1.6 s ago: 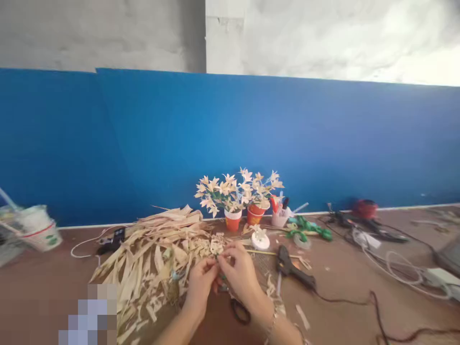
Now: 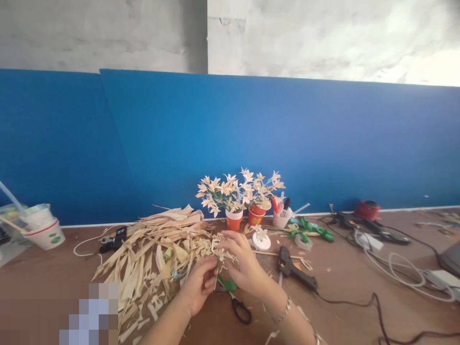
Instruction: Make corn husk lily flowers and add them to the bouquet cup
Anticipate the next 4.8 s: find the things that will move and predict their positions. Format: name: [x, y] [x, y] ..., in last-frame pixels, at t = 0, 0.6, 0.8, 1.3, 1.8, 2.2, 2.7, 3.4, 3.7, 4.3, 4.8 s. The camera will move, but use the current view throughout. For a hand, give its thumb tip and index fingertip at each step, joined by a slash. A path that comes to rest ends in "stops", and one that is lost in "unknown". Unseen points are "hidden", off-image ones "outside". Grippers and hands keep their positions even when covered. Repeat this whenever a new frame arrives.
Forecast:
corn husk flower with green ribbon stem: [220, 265] [222, 262] [222, 262] [224, 266] [222, 262] [222, 262] [222, 263] [224, 267] [224, 262] [224, 267] [226, 272]
left hand: [219, 261]/[215, 266] [222, 260]/[220, 260] [221, 260]/[220, 263] [223, 262]/[222, 265] [222, 259]/[219, 266] [219, 259]/[220, 260] [220, 259]/[219, 267] [223, 263]/[221, 266] [221, 260]/[219, 264] [223, 264]/[222, 266] [224, 267]/[222, 274]
right hand: [234, 263]/[219, 250] [229, 262]/[224, 260] [229, 262]/[225, 262] [226, 261]/[226, 265] [227, 268]/[220, 261] [229, 261]/[224, 258] [227, 264]/[223, 263] [227, 266]/[226, 273] [228, 267]/[222, 257] [228, 269]/[226, 271] [229, 273]/[226, 278]

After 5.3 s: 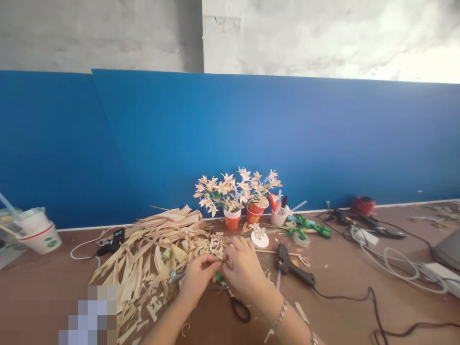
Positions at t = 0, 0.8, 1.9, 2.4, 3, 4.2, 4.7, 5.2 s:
right hand: [228, 262]/[225, 262] [229, 267]/[224, 268] [225, 274]/[228, 278] [229, 270]/[226, 267] [229, 272]/[225, 273] [226, 279]/[228, 283] [226, 274]/[225, 272] [223, 270]/[226, 273]

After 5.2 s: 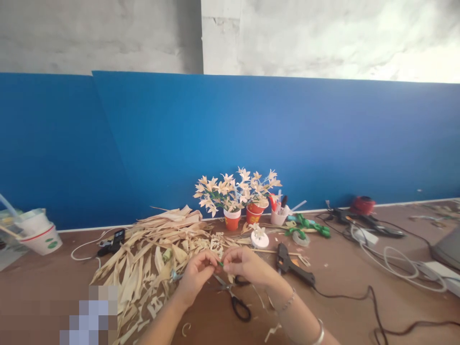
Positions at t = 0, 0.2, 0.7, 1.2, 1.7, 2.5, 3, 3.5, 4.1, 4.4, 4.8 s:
corn husk flower with green ribbon stem: [221, 265] [221, 263] [220, 261] [219, 261] [223, 267] [223, 265] [224, 266] [225, 275] [224, 274] [220, 266] [218, 258]
left hand: [219, 266]/[216, 268] [220, 265]/[217, 261] [220, 259]/[216, 263] [219, 259]/[216, 259] [225, 267]/[222, 270] [225, 264]/[223, 267] [226, 271]/[223, 268] [225, 277]/[223, 276] [225, 276]/[220, 273] [218, 269]/[215, 269] [219, 261]/[217, 267]
right hand: [223, 269]/[226, 273] [222, 267]/[225, 270] [222, 257]/[223, 260] [223, 258]/[222, 262] [230, 269]/[226, 275] [230, 266]/[227, 271] [229, 269]/[227, 274] [229, 280]/[227, 284] [227, 279]/[225, 280] [223, 274]/[224, 275] [220, 266]/[219, 270]

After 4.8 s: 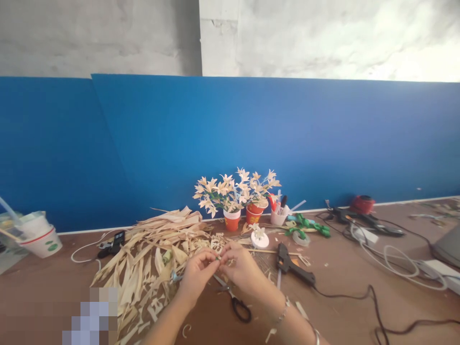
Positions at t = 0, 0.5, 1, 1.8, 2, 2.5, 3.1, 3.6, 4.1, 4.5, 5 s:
corn husk flower with green ribbon stem: [218, 259] [220, 272] [223, 267] [220, 261] [219, 261] [220, 263] [226, 269] [226, 273] stops
black hot glue gun: [289, 264] [289, 264] [289, 264] [289, 264] [289, 264] [289, 264] [286, 260] [293, 257] [249, 282] stops
left hand: [219, 262]/[217, 268] [224, 270]/[219, 274] [226, 269]/[223, 269] [216, 262]/[218, 263] [217, 261]/[219, 264] [217, 263]/[219, 261] [224, 268]/[224, 267] [227, 270]/[226, 269] stops
right hand: [220, 267]/[219, 270] [220, 265]/[214, 263] [221, 257]/[223, 262] [225, 259]/[224, 264] [225, 258]/[224, 262] [225, 264]/[227, 270] [287, 265]/[282, 257] [288, 264]/[284, 255] [247, 286]/[246, 287] [248, 284]/[248, 289] [249, 284]/[247, 291]

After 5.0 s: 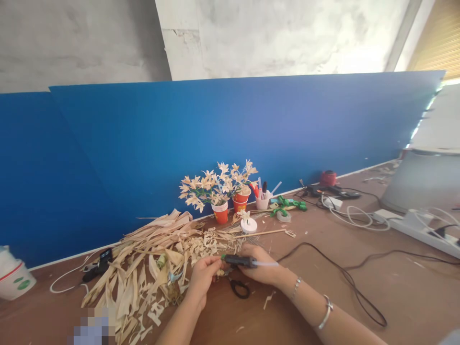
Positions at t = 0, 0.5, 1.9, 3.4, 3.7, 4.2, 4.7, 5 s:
black hot glue gun: [241, 262] [241, 262] [257, 258] [276, 236] stops
right hand: [244, 265]/[243, 271] [246, 265]/[245, 270] [260, 269]/[261, 269] [230, 262]/[231, 262] stops

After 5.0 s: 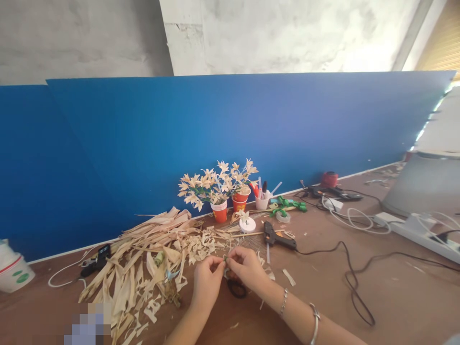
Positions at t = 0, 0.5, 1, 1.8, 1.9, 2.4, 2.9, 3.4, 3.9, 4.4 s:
corn husk flower with green ribbon stem: [226, 263] [227, 263] [227, 264] [227, 266] [228, 267] [225, 261] [212, 252] [209, 247] [213, 249] [217, 253]
black-handled scissors: [234, 283] [234, 283] [234, 283] [234, 283] [234, 283] [234, 283] [228, 277] [236, 268] [233, 267] [231, 269]
left hand: [224, 261]/[225, 264] [226, 264]/[228, 267] [225, 265]/[225, 269] [226, 261]/[227, 260] [227, 263]/[229, 263] [224, 261]/[224, 261] [211, 253]/[211, 254] [208, 246]/[206, 247] [211, 250]/[207, 251] [214, 254]/[210, 252]
right hand: [227, 261]/[229, 264] [229, 260]/[231, 263] [229, 262]/[230, 265] [228, 258]/[232, 262] [228, 259]/[232, 263] [232, 247]/[231, 253] [239, 283]/[231, 273] [245, 275]/[234, 265] [229, 276]/[226, 264] [227, 277]/[223, 263]

